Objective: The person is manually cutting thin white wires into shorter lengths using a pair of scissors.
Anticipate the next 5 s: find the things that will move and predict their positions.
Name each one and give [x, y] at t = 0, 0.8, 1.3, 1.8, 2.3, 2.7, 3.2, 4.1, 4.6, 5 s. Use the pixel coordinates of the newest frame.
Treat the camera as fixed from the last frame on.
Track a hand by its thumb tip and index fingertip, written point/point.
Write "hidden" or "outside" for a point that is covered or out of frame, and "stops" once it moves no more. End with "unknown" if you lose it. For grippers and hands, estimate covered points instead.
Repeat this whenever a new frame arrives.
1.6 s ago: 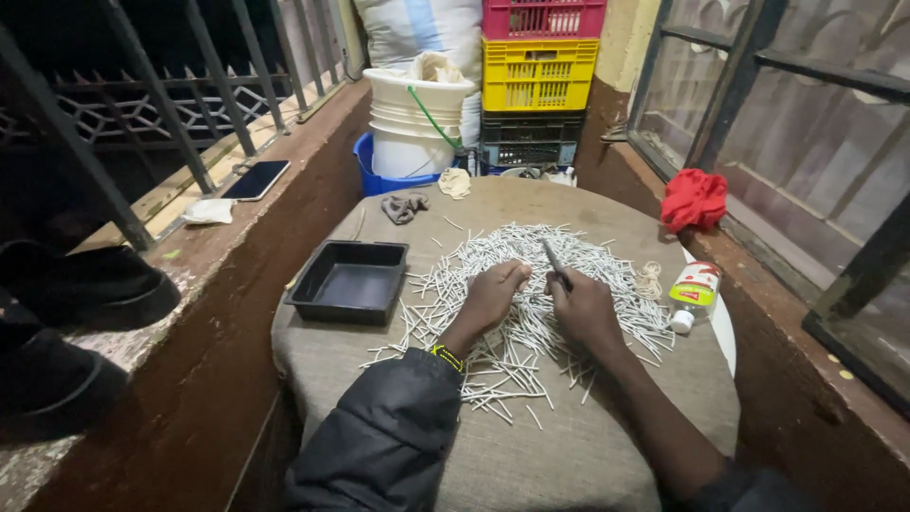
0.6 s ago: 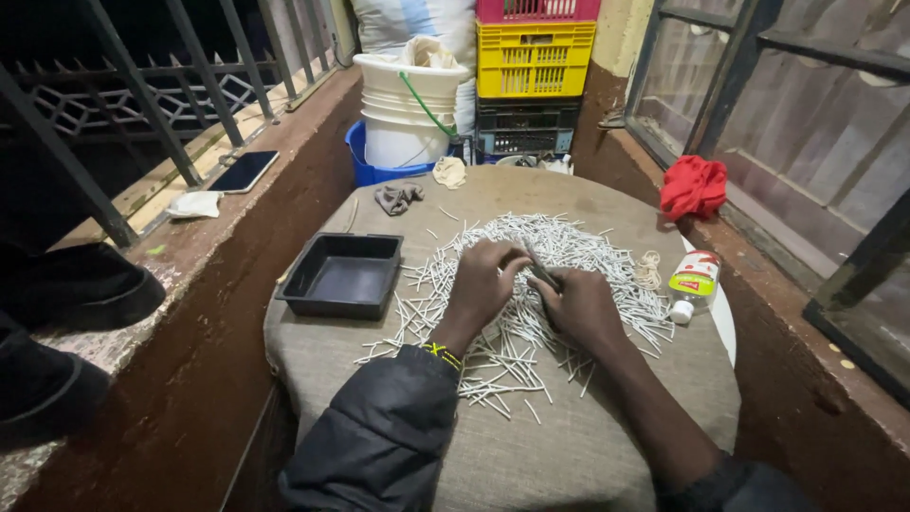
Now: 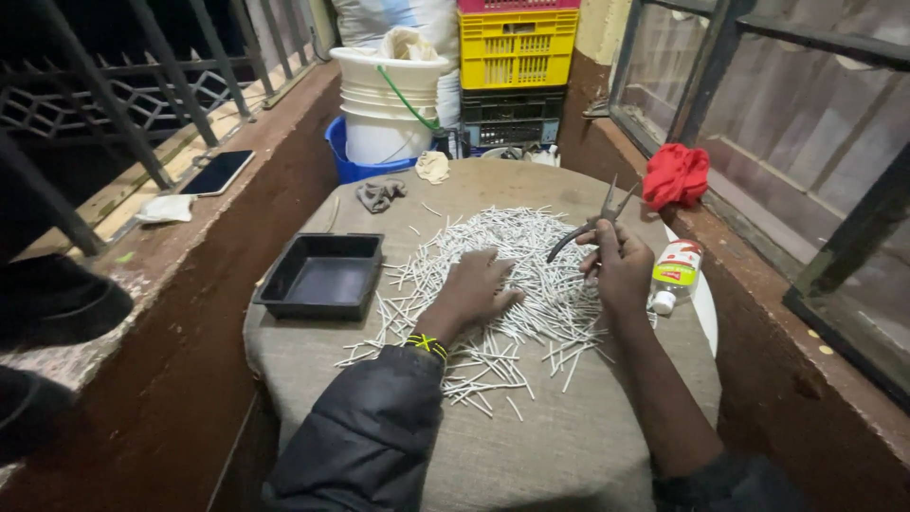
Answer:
black-handled needle-nose pliers: [604, 220] [589, 232] [609, 226] [632, 218] [638, 223] [635, 227] [630, 228] [628, 232] [623, 233] [620, 232]
small bunch of thin white wires: hidden [446, 220] hidden hidden hidden [477, 208] hidden hidden hidden hidden
left hand: [519, 291]/[513, 261] [462, 227]/[454, 220] [486, 243]/[493, 222] [568, 239]/[568, 233] [519, 210]/[523, 204] [479, 217]/[496, 198] [529, 269]/[529, 241] [555, 325]/[552, 279] [506, 239]/[499, 238] [430, 271]/[430, 260]
right hand: [605, 220]/[590, 232] [588, 232]/[578, 233] [600, 229]/[596, 227] [623, 222]/[610, 229] [631, 227]/[620, 232] [626, 234]/[621, 235] [621, 235]/[618, 237] [617, 234]/[610, 241] [614, 240]/[609, 241] [610, 241]/[607, 237]

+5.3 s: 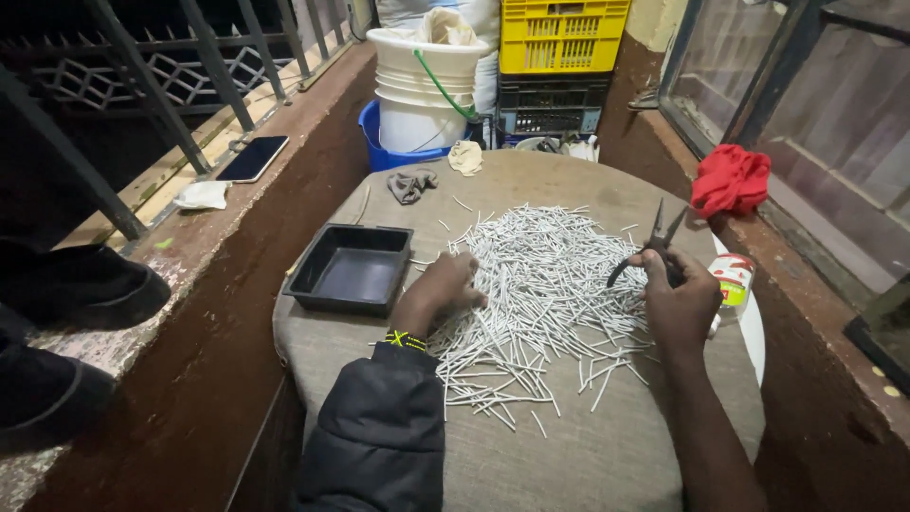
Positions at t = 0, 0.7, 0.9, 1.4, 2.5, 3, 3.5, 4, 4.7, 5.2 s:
black-handled needle-nose pliers: [657, 247] [645, 248] [643, 248] [639, 247] [566, 230] [534, 281] [544, 269] [553, 244] [540, 262] [535, 260]
small bunch of thin white wires: hidden [485, 222] [489, 221] [484, 226] [461, 211] [489, 234] [523, 258] [533, 248] [525, 263] [519, 259]
left hand: [486, 304]/[476, 272] [491, 242]/[470, 197] [496, 238]/[487, 214] [495, 228]/[493, 219] [469, 212]/[463, 192] [494, 220]/[491, 222] [536, 260]/[528, 244] [531, 248]/[526, 243] [529, 251]/[518, 273] [521, 247]/[511, 269]
right hand: [648, 254]/[646, 248] [638, 256]/[637, 250] [638, 258]/[637, 249] [633, 256]/[632, 250] [565, 240]/[557, 238] [532, 295]/[532, 294] [528, 283]/[540, 279] [536, 262]/[557, 251] [527, 278]/[537, 293] [517, 282]/[531, 286]

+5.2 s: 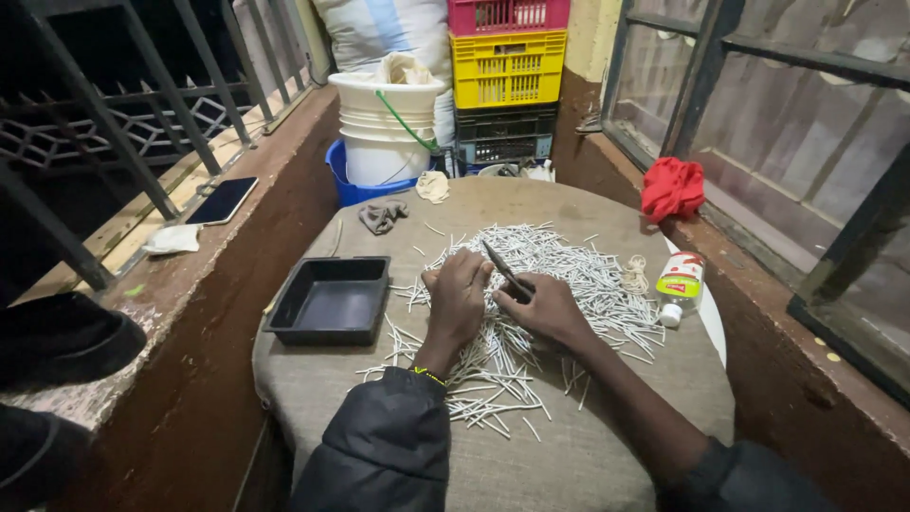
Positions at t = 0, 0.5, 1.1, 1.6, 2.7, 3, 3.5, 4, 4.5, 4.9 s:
black-handled needle-nose pliers: [506, 273] [507, 273] [517, 275] [531, 264] [530, 263] [522, 271] stops
small bunch of thin white wires: [492, 273] [497, 272] [501, 269] [496, 271] [491, 268] [507, 274] stops
left hand: [493, 261]/[485, 284] [497, 262]/[491, 287] [498, 260]/[496, 288] [490, 257]/[490, 284] [486, 255]/[489, 279] [504, 261]/[506, 288] [503, 268]/[506, 292] stops
right hand: [492, 295]/[505, 299] [508, 298]/[520, 308] [526, 293]/[526, 300] [517, 272]/[497, 278] [517, 280]/[506, 299] [510, 291]/[516, 302] [526, 299]/[519, 300] [526, 303]/[517, 299] [532, 304]/[526, 301] [528, 303]/[518, 306]

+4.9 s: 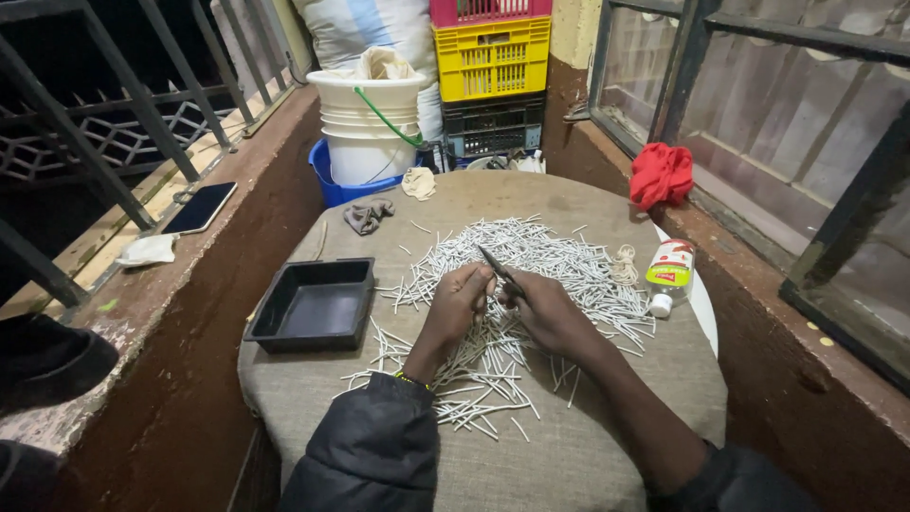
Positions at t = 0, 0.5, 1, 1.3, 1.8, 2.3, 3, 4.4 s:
black-handled needle-nose pliers: [500, 272] [502, 272] [505, 271] [504, 270] [503, 268] [513, 271] [505, 271] [521, 266]
right hand: [512, 300]/[503, 303] [506, 299]/[502, 300] [503, 301]/[501, 300] [512, 296]/[508, 298] [517, 293]/[511, 274] [526, 295]/[515, 286] [504, 289]/[512, 304] [515, 300]/[501, 294]

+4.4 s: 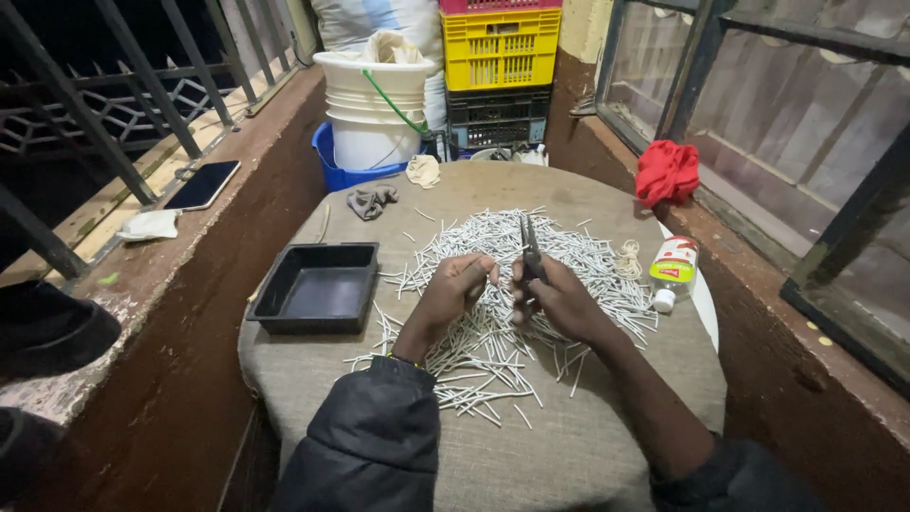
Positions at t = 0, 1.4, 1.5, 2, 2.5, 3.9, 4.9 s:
black-handled needle-nose pliers: [530, 256] [519, 276] [515, 278] [526, 250] [523, 262] [539, 244] [547, 238]
left hand: [494, 255]/[492, 284] [481, 255]/[467, 281] [479, 255]/[463, 284] [487, 248]/[492, 277] [456, 230]/[466, 259] [446, 347]/[457, 331] [446, 333]/[442, 325]
right hand: [523, 290]/[509, 283] [533, 286]/[541, 293] [531, 290]/[539, 295] [532, 274]/[527, 281] [529, 297]/[521, 286] [526, 235]/[498, 261] [559, 227]/[538, 226]

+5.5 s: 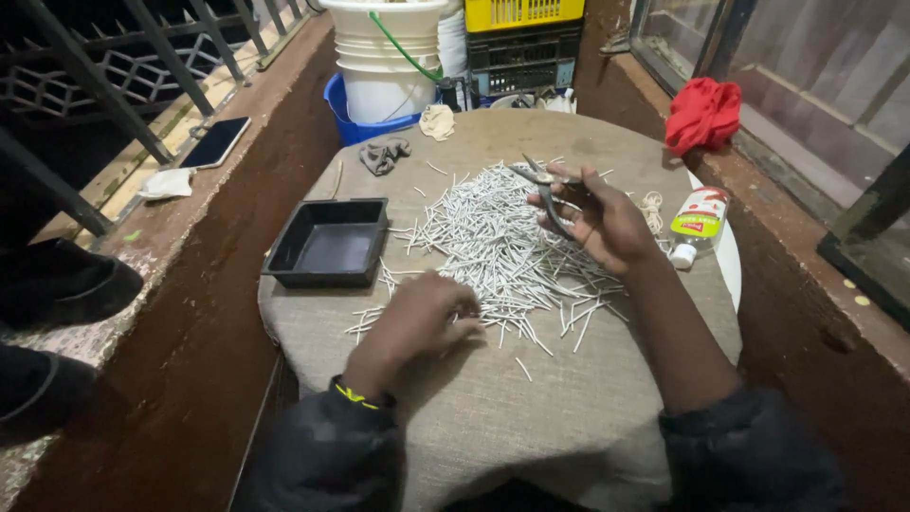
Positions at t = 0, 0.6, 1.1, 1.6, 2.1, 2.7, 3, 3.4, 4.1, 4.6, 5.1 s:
black-handled needle-nose pliers: [545, 181] [581, 196] [579, 209] [596, 234] [576, 245] [566, 247] [559, 253] [554, 226] [536, 236] [530, 237] [539, 233]
few thin white wire pieces: hidden [503, 220] [494, 222] [495, 230] [493, 221] [495, 211] [492, 211] [520, 227] [509, 227] [510, 231] [516, 225]
left hand: [478, 329]/[474, 314] [504, 220]/[508, 216] [494, 221]/[506, 200] [498, 238]/[499, 224] [501, 224]/[500, 209] [504, 214]/[498, 198] [501, 209]/[490, 194] [534, 230]/[524, 218] [521, 224]/[516, 220] stops
right hand: [586, 164]/[547, 166] [621, 209]/[587, 195] [597, 217]/[579, 235] [615, 223]/[584, 237] [561, 249]/[553, 270] [559, 259]/[556, 273] [562, 251]/[569, 291] [569, 221]/[574, 252] [548, 229]/[518, 245] [515, 253]/[511, 282] [526, 252]/[530, 277]

